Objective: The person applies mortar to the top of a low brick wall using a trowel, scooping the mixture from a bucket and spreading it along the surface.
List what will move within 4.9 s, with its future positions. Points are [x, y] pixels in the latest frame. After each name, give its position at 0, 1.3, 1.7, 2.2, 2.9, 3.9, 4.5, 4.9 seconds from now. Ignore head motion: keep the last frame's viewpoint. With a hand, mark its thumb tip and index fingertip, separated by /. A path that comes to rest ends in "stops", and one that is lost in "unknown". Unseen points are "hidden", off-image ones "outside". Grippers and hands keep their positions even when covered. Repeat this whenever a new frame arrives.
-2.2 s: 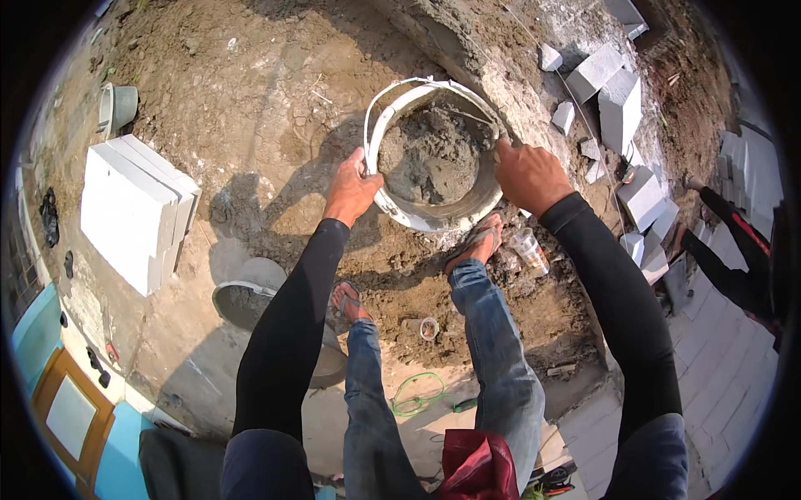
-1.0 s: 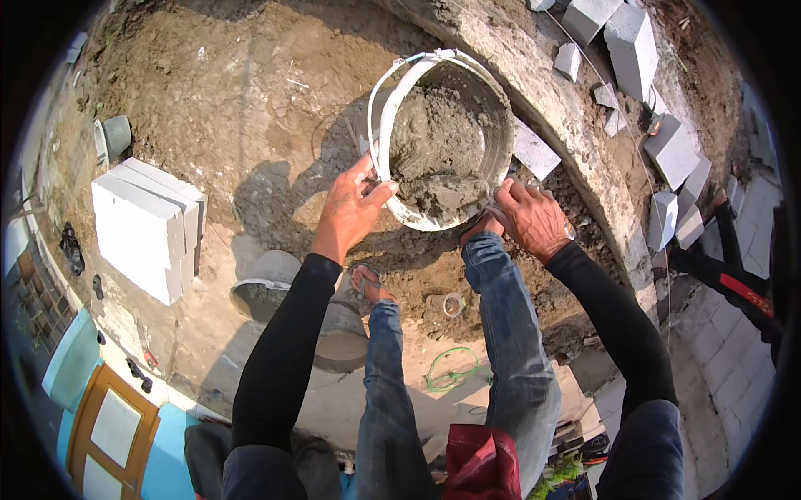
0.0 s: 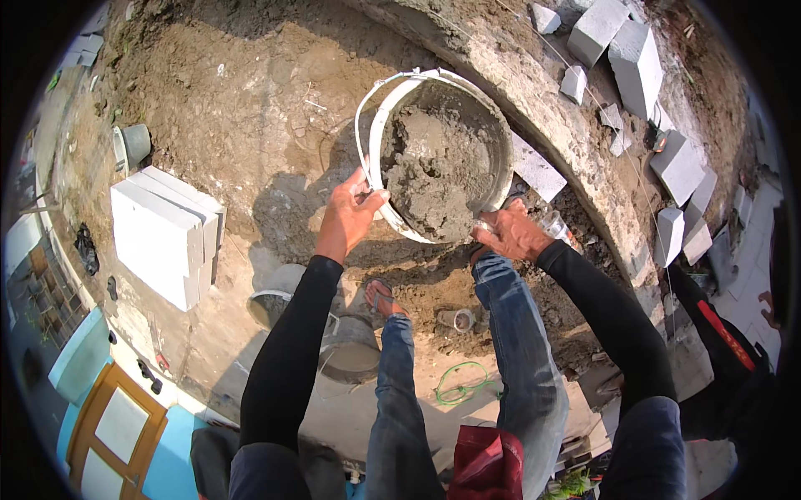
white mortar bucket: [441, 157] [417, 155] [450, 154] [443, 166] [445, 160] [407, 161] stops
metal trowel with wooden handle: [453, 215] [569, 113] [524, 138] [481, 164] [449, 181] [499, 171] [561, 53] [504, 106]
left hand: [381, 196]/[366, 162] [357, 192]/[340, 173] [408, 192]/[387, 169] [408, 211]/[392, 185] [401, 209]/[387, 183] [352, 200]/[340, 180] [345, 203]/[336, 180] [346, 208]/[337, 187]
right hand: [473, 234]/[484, 226] [561, 162]/[574, 143] [457, 156]/[458, 151] [500, 188]/[521, 185] [485, 211]/[506, 208] [521, 198]/[528, 225] [566, 104]/[579, 105] [522, 150]/[534, 153]

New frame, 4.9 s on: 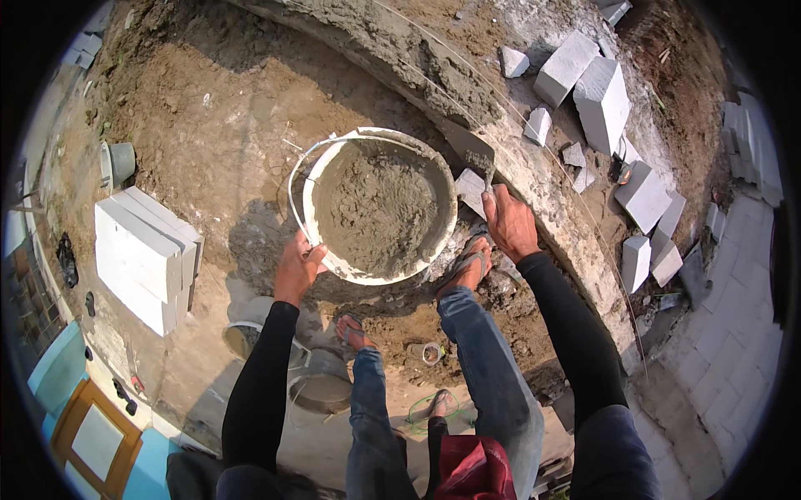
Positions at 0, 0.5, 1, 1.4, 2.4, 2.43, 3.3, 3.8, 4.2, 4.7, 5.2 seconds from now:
white mortar bucket: [379, 206] [371, 216] [433, 224] [417, 226] [412, 215] [416, 214] [363, 202] [360, 205] [365, 204] [356, 204] [373, 204]
metal trowel with wooden handle: [473, 152] [500, 165] [482, 189] [468, 208] [454, 206] [450, 233] [528, 188] [540, 151] [538, 168] [494, 201] [434, 73]
left hand: [323, 248]/[315, 227] [325, 262]/[313, 242] [395, 260]/[387, 225] [378, 258]/[368, 226] [374, 250]/[364, 218] [379, 248]/[369, 216] [307, 235]/[302, 218] [301, 237]/[298, 221] [306, 234]/[302, 220] stops
right hand: [488, 195]/[500, 198] [515, 201]/[524, 197] [459, 213]/[460, 198] [481, 248]/[493, 242] [468, 239]/[483, 240] [462, 243]/[478, 244] [538, 226]/[538, 247] [552, 189]/[560, 183] [558, 211]/[566, 196] [497, 238]/[487, 245] [424, 87]/[419, 110]

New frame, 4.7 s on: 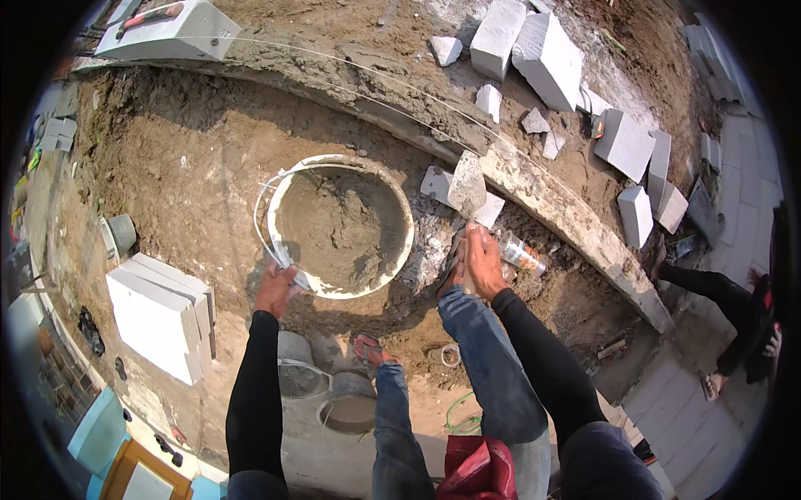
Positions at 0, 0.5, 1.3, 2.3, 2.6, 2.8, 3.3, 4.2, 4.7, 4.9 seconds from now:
white mortar bucket: [340, 226] [355, 222] [357, 214] [399, 222] [391, 224] [385, 230] [392, 234] [374, 232] [390, 242] [392, 237]
metal trowel with wooden handle: [468, 191] [374, 84] [506, 203] [454, 185] [436, 179] [404, 256] [414, 288] [385, 269] [438, 212] [412, 260]
left hand: [298, 265]/[295, 253] [302, 265]/[297, 252] [304, 258]/[294, 244] [362, 273]/[345, 244] [354, 276]/[336, 251] [361, 278]/[344, 253] [367, 277]/[352, 252] [343, 289]/[325, 265] [371, 294]/[356, 268] [371, 288]/[358, 265]
right hand: [478, 228]/[472, 237] [368, 101]/[370, 123] [518, 233]/[526, 230] [412, 234]/[411, 218] [439, 215]/[447, 210] [437, 265]/[440, 256] [431, 299]/[443, 285] [406, 285]/[414, 274] [453, 241]/[469, 238] [424, 264]/[439, 260]

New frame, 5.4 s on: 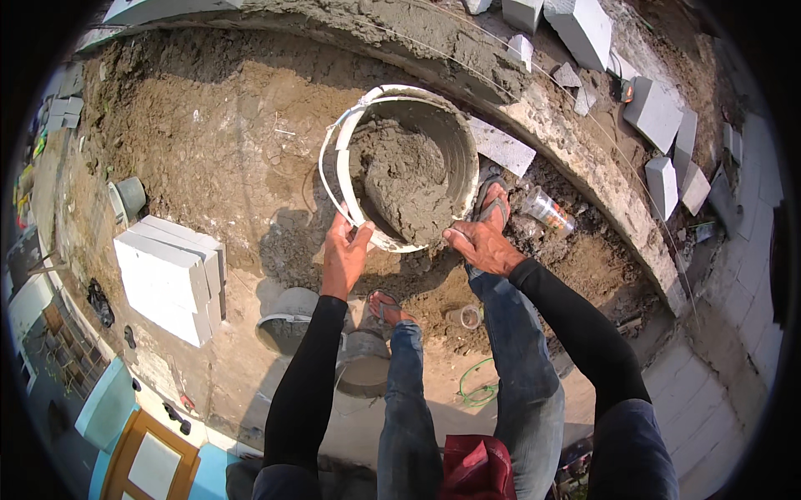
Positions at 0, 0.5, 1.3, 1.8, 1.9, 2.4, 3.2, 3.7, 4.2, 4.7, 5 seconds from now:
white mortar bucket: [407, 169] [355, 172] [344, 176] [344, 178] [348, 177] [406, 181] [399, 173] [406, 170] [407, 177] [384, 161] [333, 184]
metal trowel with wooden handle: [425, 219] [560, 100] [540, 109] [537, 107] [535, 107] [407, 169] [418, 215] [438, 208] [418, 222] [422, 217] [533, 185]
left hand: [367, 227]/[351, 204] [308, 218]/[303, 206] [300, 223]/[296, 210] [299, 224]/[295, 211] [302, 222]/[298, 210] [365, 231]/[349, 202] [355, 223]/[342, 197] [364, 221]/[347, 194] [372, 224]/[359, 198] [334, 210]/[322, 194] [297, 229]/[291, 221]
right hand: [449, 235]/[455, 238] [575, 139]/[582, 142] [565, 144]/[571, 139] [563, 137]/[572, 129] [566, 148]/[574, 141] [443, 199]/[445, 185] [428, 224]/[434, 209] [454, 215]/[460, 201] [426, 227]/[450, 234] [439, 239]/[442, 254] [545, 220]/[538, 239]

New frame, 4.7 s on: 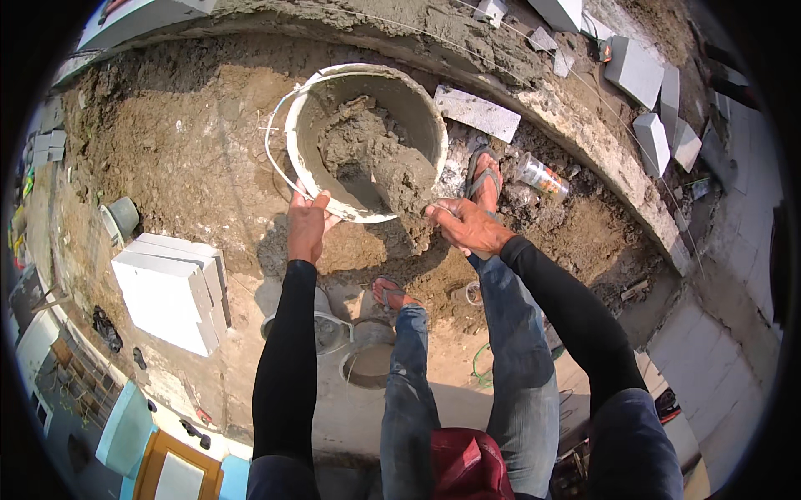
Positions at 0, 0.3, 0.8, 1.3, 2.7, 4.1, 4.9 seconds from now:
white mortar bucket: [367, 144] [328, 169] [334, 163] [336, 162] [334, 168] [340, 161] [340, 161]
metal trowel with wooden handle: [411, 191] [518, 146] [523, 67] [524, 161] [557, 170] [518, 427] [545, 397]
clear plastic cup: [473, 294] hidden hidden hidden hidden [459, 289] [386, 273]
left hand: [322, 198]/[308, 184] [288, 223]/[282, 217] [286, 223]/[275, 217] [287, 223]/[279, 217] [293, 211]/[291, 212] [456, 305]/[460, 290] [399, 279]/[367, 272]
right hand: [430, 210]/[436, 228] [535, 179]/[531, 200] [554, 113]/[562, 107] [540, 189]/[534, 199] [576, 202]/[585, 200] [517, 451]/[514, 447] [540, 424]/[537, 424]

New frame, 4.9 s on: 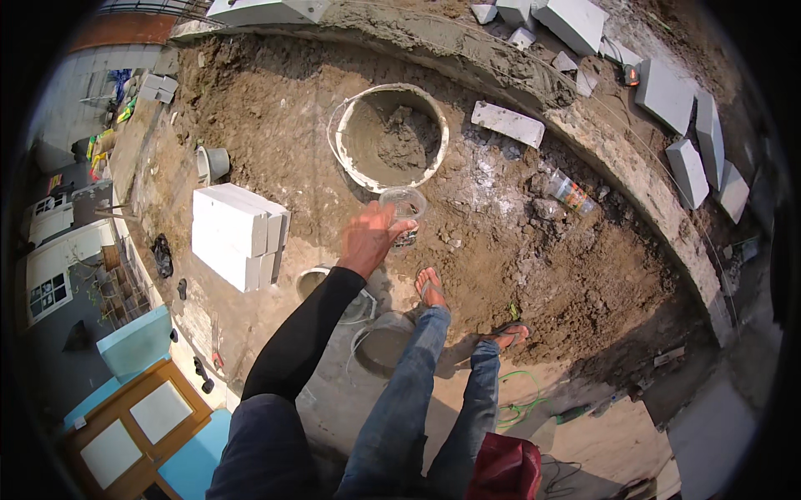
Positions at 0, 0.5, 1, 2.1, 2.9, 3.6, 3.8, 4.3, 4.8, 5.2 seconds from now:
white mortar bucket: [392, 137] [392, 137] [392, 137] [392, 137] [392, 137] [392, 137] [392, 137] [411, 144] [388, 353] outside
metal trowel with wooden handle: [542, 437] [528, 445] [526, 448] hidden hidden hidden [544, 444] [528, 468] [538, 403] [498, 431]
clear plastic cup: [402, 212] [374, 180] [370, 181] [525, 179] [533, 170] [533, 170] [533, 170] [533, 170] [533, 170] hidden
left hand: [413, 226]/[392, 218] [389, 173]/[364, 168] [389, 167]/[363, 162] [536, 203]/[515, 188] [396, 114]/[388, 113] [234, 133]/[237, 143] [352, 162]/[356, 181] [379, 161]/[367, 158] [317, 306]/[302, 297] [413, 486]/[413, 469]
right hand: [525, 466]/[522, 465] [514, 470]/[516, 464] [511, 471]/[511, 470] [492, 483]/[500, 478] [490, 491]/[492, 488] [505, 469]/[496, 471] [517, 470]/[527, 468] [506, 486]/[512, 487] [532, 446]/[543, 440] [510, 451]/[530, 432]

